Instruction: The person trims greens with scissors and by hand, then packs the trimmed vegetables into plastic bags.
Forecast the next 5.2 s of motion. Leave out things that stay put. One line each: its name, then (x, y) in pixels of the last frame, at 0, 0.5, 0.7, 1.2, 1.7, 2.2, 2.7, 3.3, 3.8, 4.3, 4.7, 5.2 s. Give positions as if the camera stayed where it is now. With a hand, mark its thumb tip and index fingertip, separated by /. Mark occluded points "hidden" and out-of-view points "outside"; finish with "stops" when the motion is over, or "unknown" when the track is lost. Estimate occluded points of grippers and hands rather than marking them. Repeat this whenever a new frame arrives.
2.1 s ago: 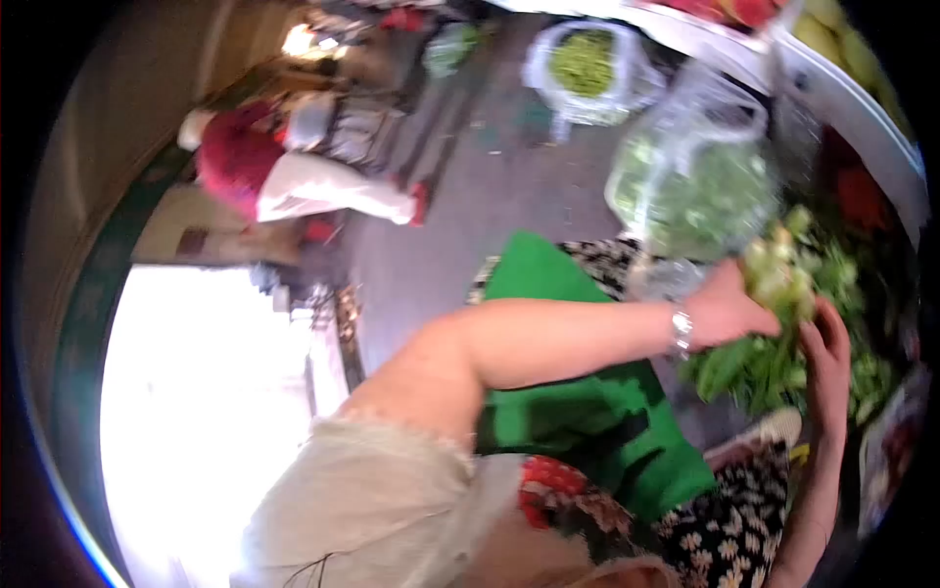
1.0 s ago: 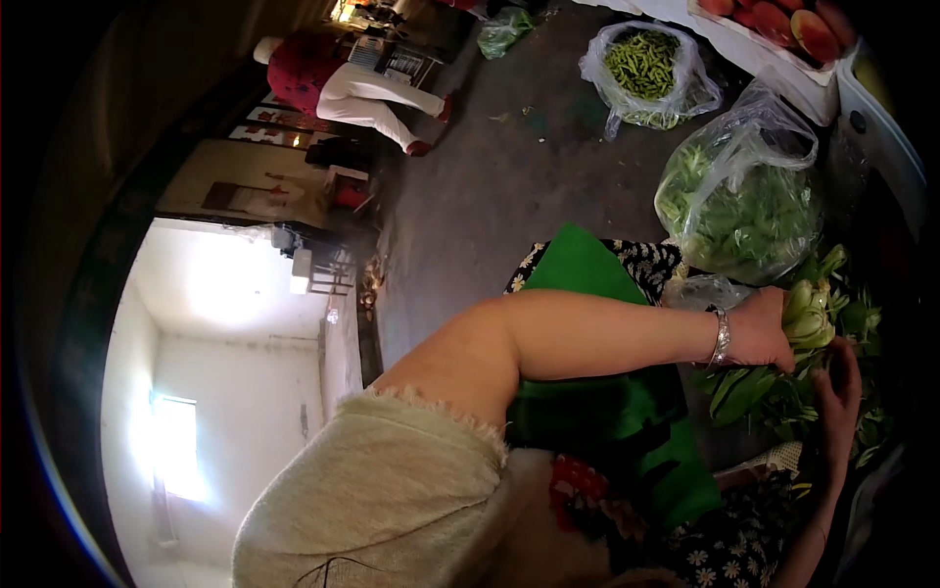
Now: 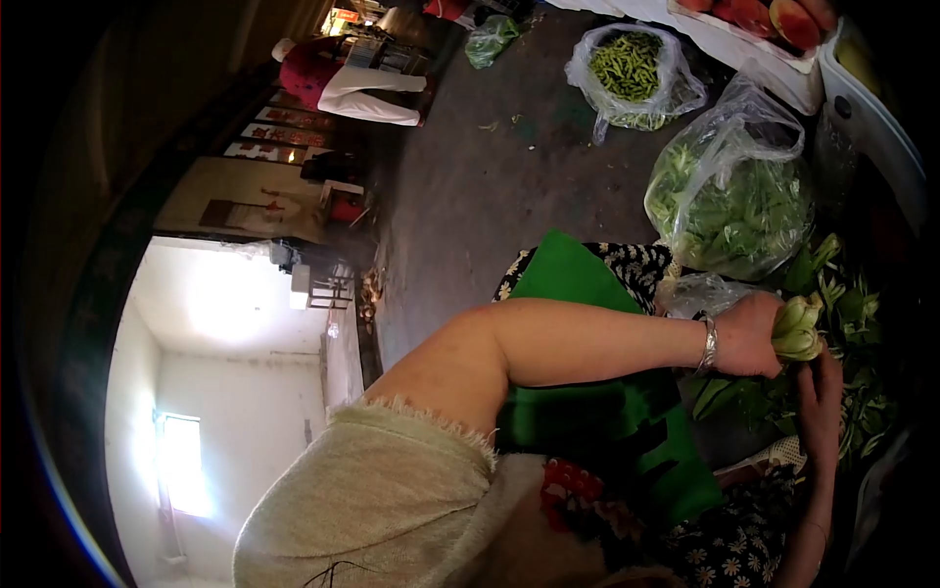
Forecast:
bunch of bok choy: (790, 332) (787, 334) (790, 337) (790, 341) (790, 342) (791, 345) (790, 350) (792, 352) (791, 351) (772, 347) (770, 353) (771, 355)
left hand: (770, 367)/(779, 336) (772, 385)/(782, 339) (770, 378)/(772, 342) (768, 384)/(771, 356) (769, 382)/(775, 353) (774, 388)/(782, 360) (771, 392)/(771, 365) (771, 392)/(777, 367) (770, 391)/(774, 365) (768, 382)/(777, 355) (772, 391)/(776, 367) (774, 392)/(777, 369)
right hand: (807, 357)/(809, 332) (871, 326)/(885, 286) (883, 384)/(895, 366) (866, 420)/(877, 414) (869, 397)/(888, 373) (852, 427)/(864, 407) (845, 382)/(861, 364) (852, 429)/(865, 407) (831, 390)/(844, 368) (833, 440)/(846, 431) (846, 454)/(853, 443) (823, 446)/(829, 438)

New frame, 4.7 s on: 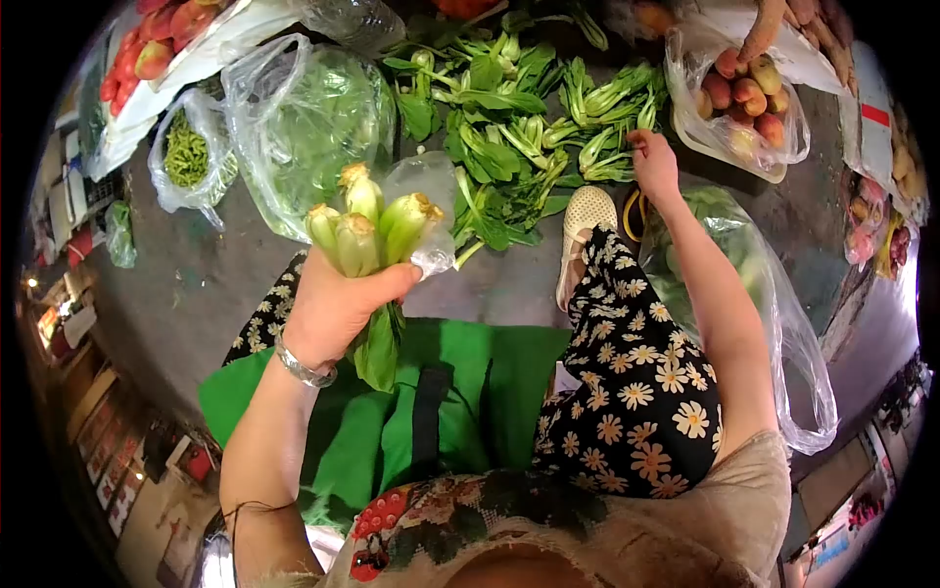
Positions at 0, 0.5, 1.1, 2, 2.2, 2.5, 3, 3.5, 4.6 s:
bunch of bok choy: (373, 253) (374, 253) (370, 252) (377, 243) (374, 247) (352, 238) (364, 245) stops
small bok choy plant: (605, 153) (597, 152) (530, 151) (533, 144) (533, 144) hidden hidden hidden hidden
slender bok choy plant: hidden hidden hidden hidden (592, 118) (500, 164) (424, 240) (412, 244) (416, 235)
left hand: (414, 272)/(403, 245) (418, 269)/(406, 244) (417, 266)/(404, 245) (424, 260)/(409, 237) (420, 263)/(407, 240) (398, 246)/(389, 222) (394, 248)/(386, 194) (392, 249)/(386, 186) (400, 252)/(383, 208)
right hand: (636, 150)/(631, 137) (607, 173)/(603, 162) (553, 125)/(535, 105) (610, 116)/(604, 105) (598, 118)/(592, 101) (515, 125)/(493, 103) (437, 191)/(411, 163) (417, 191)/(402, 161) (437, 209)/(430, 194)

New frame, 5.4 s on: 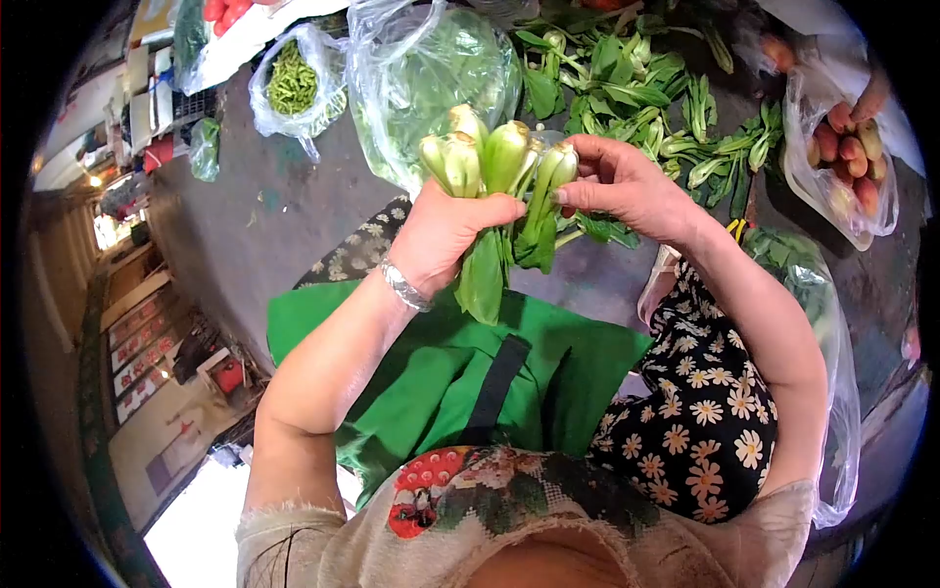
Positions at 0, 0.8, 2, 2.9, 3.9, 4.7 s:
bunch of bok choy: (479, 188) (520, 228) (492, 182) (486, 202) (491, 209) (495, 211)
slender bok choy plant: (546, 198) (553, 250) (531, 192) (527, 206) hidden hidden
leafy bok choy plant: hidden (776, 149) (759, 134) (646, 77) (603, 131) (631, 185)
left hand: (521, 206)/(519, 155) (559, 267)/(567, 222) (538, 212)/(533, 177) (530, 229)/(526, 198) (530, 239)/(518, 199) (531, 242)/(523, 200)
right hand: (560, 194)/(536, 164) (634, 139)/(606, 119) (745, 152)/(774, 141) (686, 113)/(668, 108) (659, 132)/(634, 120) (660, 135)/(637, 141)

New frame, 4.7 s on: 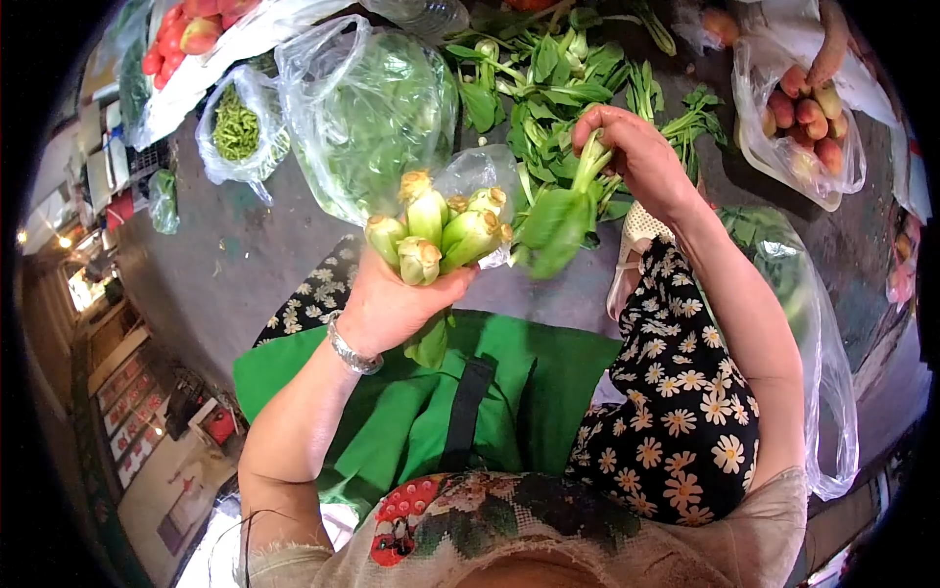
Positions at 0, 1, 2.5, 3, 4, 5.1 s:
bunch of bok choy: (433, 250) (467, 249) (433, 252) (436, 257) (435, 255) (413, 232)
leafy bok choy plant: (570, 203) (573, 241) hidden hidden hidden hidden
left hand: (474, 276)/(462, 233) (509, 280)/(507, 219) (474, 272)/(468, 236) (478, 281)/(473, 238) (472, 284)/(470, 249) (453, 248)/(448, 211)
right hand: (601, 137)/(577, 147) (512, 190)/(488, 176) (618, 149)/(604, 128) (590, 191)/(553, 149) (572, 202)/(565, 191) (578, 133)/(589, 159)

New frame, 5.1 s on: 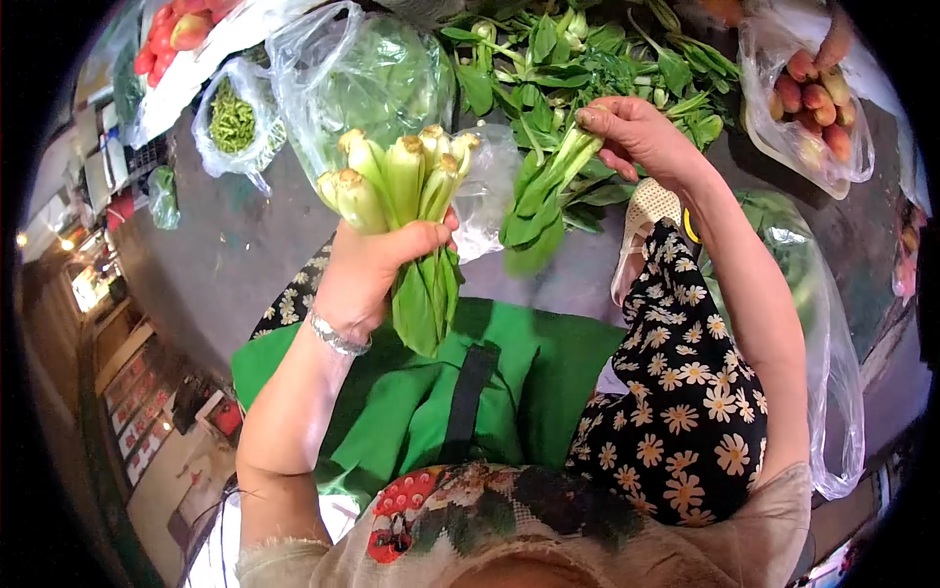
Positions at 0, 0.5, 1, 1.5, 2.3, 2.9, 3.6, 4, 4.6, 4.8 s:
bunch of bok choy: (404, 218) (429, 233) (431, 233) (436, 229) stops
long-leaved bok choy plant: (552, 184) (462, 264) (471, 264) (482, 249) (485, 223) (485, 230) (487, 248) (487, 248) (488, 229) (485, 226)
bok choy leaf: hidden hidden hidden hidden hidden hidden (483, 271) (486, 271) (473, 104) (450, 129)
left hand: (445, 233)/(441, 194) (481, 241)/(474, 182) (466, 242)/(470, 181) (469, 243)/(468, 181) (466, 245)/(458, 195) (472, 251)/(465, 198) (472, 234)/(473, 191) (473, 235)/(480, 206) (492, 246)/(487, 198) (483, 246)/(475, 200)
right hand: (577, 112)/(589, 139) (478, 160)/(489, 201) (512, 196)/(516, 216) (540, 195)/(533, 177) (516, 202)/(491, 189) (582, 124)/(563, 100) (516, 213)/(493, 198) (504, 207)/(485, 196) (503, 157)/(489, 172) (498, 180)/(497, 178)

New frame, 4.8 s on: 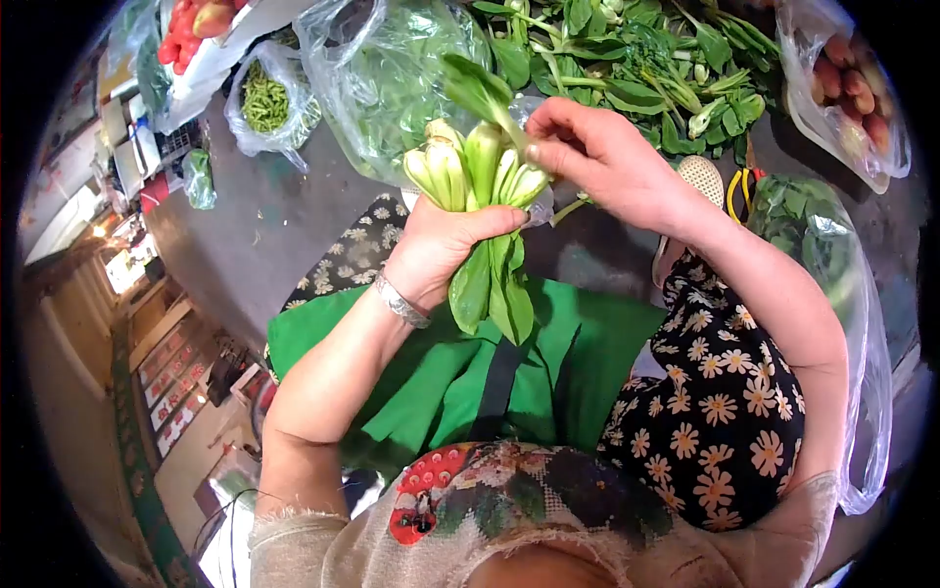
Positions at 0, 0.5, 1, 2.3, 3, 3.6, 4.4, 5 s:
bunch of bok choy: (479, 198) (473, 198) (473, 214) (470, 218) (468, 211) (466, 208) (484, 197) (427, 166)
long-leaved bok choy plant: (521, 191) (520, 189) (520, 206) (515, 214) (517, 212) (520, 211) (536, 199) hidden
bok choy leaf: (486, 97) (530, 71) (595, 57) hidden hidden hidden hidden hidden
large bok choy plant: hidden hidden hidden (609, 23) (609, 23) (601, 29) (590, 6) (562, 119)
left hand: (522, 215)/(513, 170) (515, 209)/(509, 170) (511, 231)/(516, 192) (503, 245)/(502, 199) (499, 241)/(498, 181) (502, 240)/(506, 181) (518, 226)/(517, 171) (456, 173)/(476, 137)
right hand: (537, 148)/(536, 147) (534, 141)/(541, 157) (617, 57)/(609, 49) (696, 74)/(693, 48) (621, 100)/(610, 84) (611, 9)/(632, 9) outside (567, 50)/(579, 75)

